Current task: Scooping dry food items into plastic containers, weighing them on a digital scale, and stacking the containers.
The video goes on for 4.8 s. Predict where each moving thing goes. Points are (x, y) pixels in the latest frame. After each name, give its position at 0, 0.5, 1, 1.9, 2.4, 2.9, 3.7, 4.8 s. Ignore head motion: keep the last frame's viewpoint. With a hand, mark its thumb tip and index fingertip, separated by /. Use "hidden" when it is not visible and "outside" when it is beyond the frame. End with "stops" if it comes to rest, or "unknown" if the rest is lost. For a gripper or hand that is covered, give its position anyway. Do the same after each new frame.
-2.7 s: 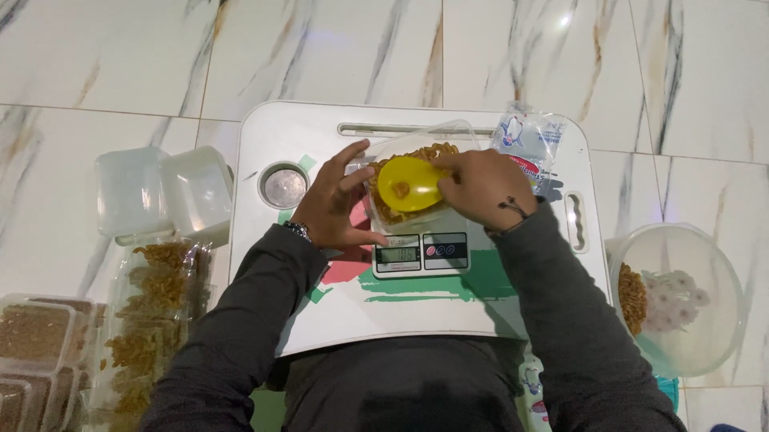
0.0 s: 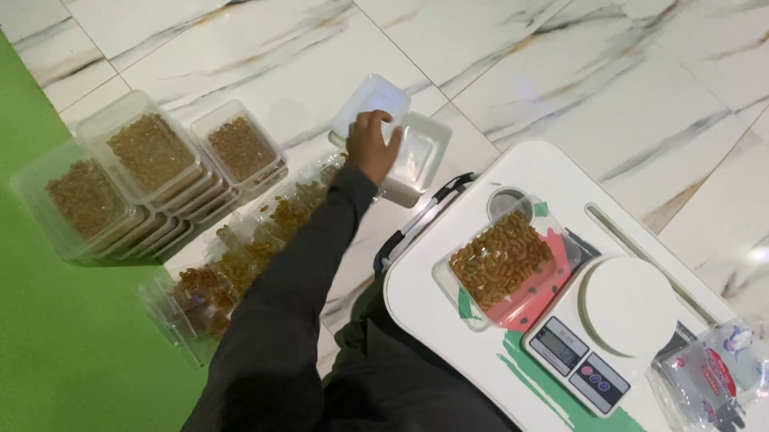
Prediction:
clear plastic container: (505, 263) (505, 263) (505, 263) (446, 247) (447, 243) (462, 252) (445, 207) (235, 131)
clear plastic lid: (371, 108) (368, 115) (398, 100) (488, 250) (481, 245) (483, 254) (438, 204) (233, 127)
left hand: (402, 133)/(391, 123) (373, 153)/(355, 126) (408, 168)/(379, 126) (480, 314)/(468, 255) (464, 306)/(465, 250) (454, 300)/(462, 248) (433, 268)/(400, 215) (236, 155)/(242, 161)

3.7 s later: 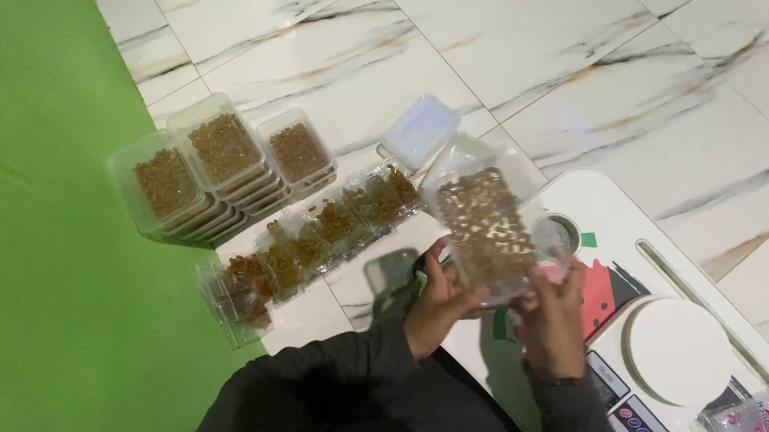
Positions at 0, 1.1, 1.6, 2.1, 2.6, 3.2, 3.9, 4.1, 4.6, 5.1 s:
clear plastic container: (487, 230) (293, 141) (293, 153) stops
clear plastic lid: (485, 226) (291, 138) (292, 150) stops
clear plastic container: (458, 166) (458, 166) (458, 166) (457, 159) (539, 128) (715, 352) (668, 327) stops
left hand: (476, 287)/(445, 233) (292, 163)/(296, 169) (390, 179)/(383, 167) (422, 193)/(434, 190) (490, 165)/(495, 164) (634, 336)/(641, 344) (577, 251)/(599, 231) (563, 245)/(572, 226) (561, 242)/(570, 222) (524, 171)/(514, 151)
right hand: (535, 273)/(550, 248) (474, 280)/(473, 266) (469, 283)/(466, 270) (462, 273)/(462, 261) (486, 278)/(486, 267) (759, 417)/outside outside outside outside outside

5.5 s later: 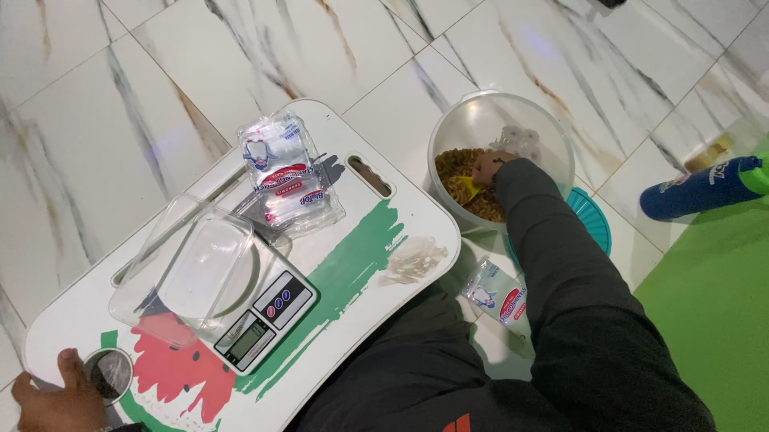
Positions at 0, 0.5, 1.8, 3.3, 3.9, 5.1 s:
yellow plastic scoop: (467, 187) (471, 179) (160, 286) (472, 193) (460, 183) (446, 160)
left hand: (62, 352)/(25, 380) (60, 352)/(25, 379) (137, 299)/(108, 287) (148, 296)/(125, 277) (146, 292)/(129, 272) (162, 289)/(142, 273)
right hand: (478, 183)/(480, 182) (493, 172)/(492, 167) (230, 222)/(253, 212) (485, 175)/(473, 163) (477, 182)/(477, 174) (487, 147)/(486, 147)

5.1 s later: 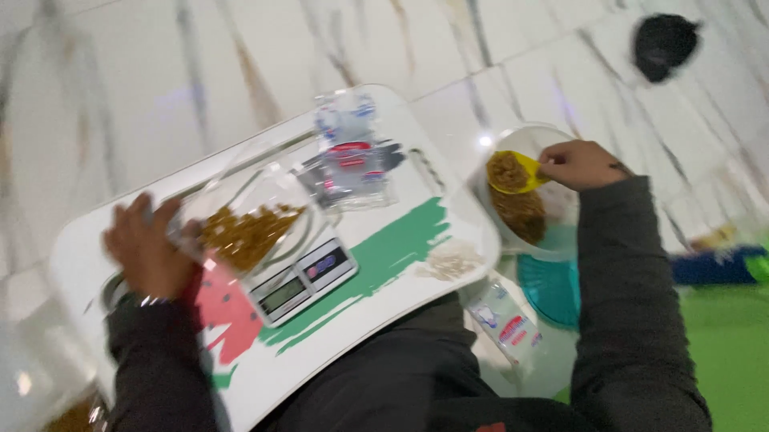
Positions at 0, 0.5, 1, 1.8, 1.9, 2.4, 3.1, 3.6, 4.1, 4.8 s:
yellow plastic scoop: (515, 172) (303, 187) (225, 197) (293, 148) (357, 128) (522, 164) (524, 225) (524, 225) hidden hidden
clear plastic container: (245, 216) (245, 216) (245, 216) (245, 216) (245, 216) (245, 216) (245, 216) (260, 232) (203, 269) (169, 335)
left hand: (195, 227)/(178, 206) (191, 225)/(172, 205) (193, 226)/(175, 208) (189, 229)/(172, 205) (187, 229)/(172, 205) (183, 230)/(167, 205) (168, 222)/(171, 201) (254, 292)/(188, 229) (184, 317)/(151, 292) (174, 371)/(130, 370)
right hand: (545, 170)/(541, 171) (356, 165)/(363, 159) (288, 167)/(296, 156) (383, 129)/(378, 120) (433, 119)/(429, 110) (542, 184)/(553, 177) (540, 176)/(538, 173) (315, 187)/(308, 180) (219, 205)/(218, 206) (215, 213)/(192, 198)

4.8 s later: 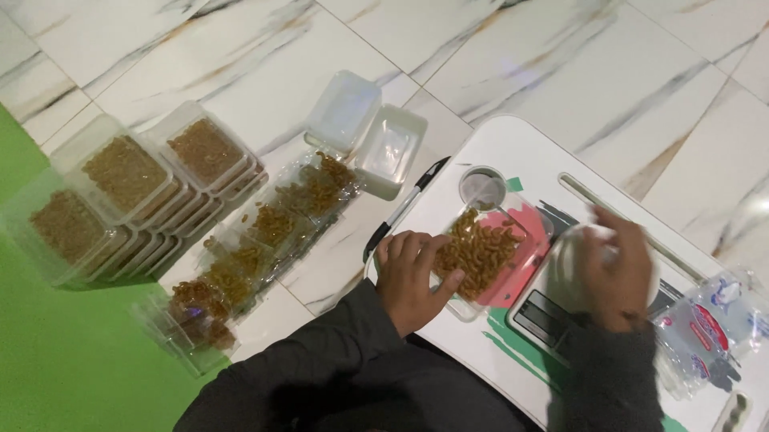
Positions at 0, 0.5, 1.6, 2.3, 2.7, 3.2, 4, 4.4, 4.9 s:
clear plastic container: (484, 254) (479, 245) (479, 245) (479, 245) (474, 242) (475, 241) (479, 242) (477, 248) (473, 255)
clear plastic lid: (344, 110) (344, 110) (347, 107) (452, 221) (480, 237) (481, 235) (485, 239) (483, 244) (478, 251)
left hand: (456, 271)/(446, 237) (348, 140)/(340, 126) (347, 146)/(325, 119) (445, 284)/(428, 226) (467, 311)/(450, 258) (463, 309)/(455, 253) (469, 316)/(461, 261) (459, 318)/(458, 257) (441, 315)/(446, 265)
right hand: (591, 236)/(596, 213) (696, 312)/(698, 311) (688, 316)/(692, 315) (634, 234)/(624, 216) (523, 210)/(524, 194) (527, 213)/(524, 196) (530, 217)/(526, 193) (534, 224)/(528, 211) (520, 215)/(523, 221)

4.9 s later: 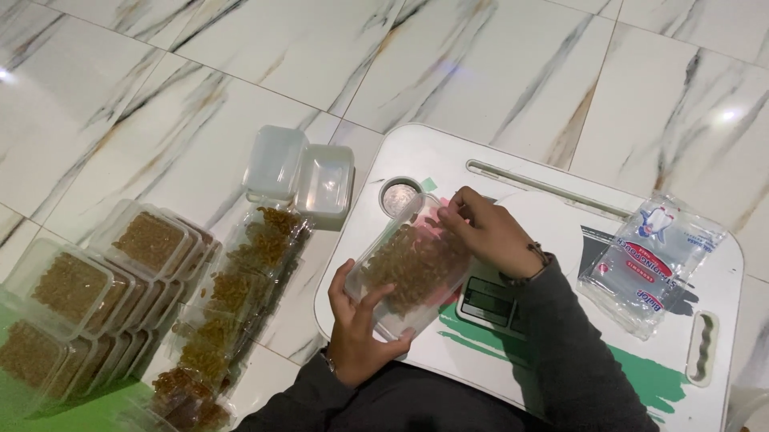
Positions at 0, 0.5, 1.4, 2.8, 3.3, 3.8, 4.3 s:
clear plastic container: (410, 268) (414, 264) (412, 230) (170, 233) (156, 231) (152, 241) (152, 241)
clear plastic lid: (407, 264) (413, 259) (415, 226) (170, 228) (155, 228) (150, 237) (150, 237)
left hand: (409, 333)/(392, 285) (340, 266)/(358, 247) (366, 267)/(347, 216) (184, 256)/(194, 246) (161, 260)/(183, 257) (226, 234)/(223, 232) (344, 214)/(345, 209)
right hand: (444, 215)/(453, 218) (453, 210)/(443, 201) (461, 209)/(459, 179) (396, 267)/(392, 244) (394, 269)/(390, 246) (390, 275)/(384, 256) (386, 271)/(382, 263)

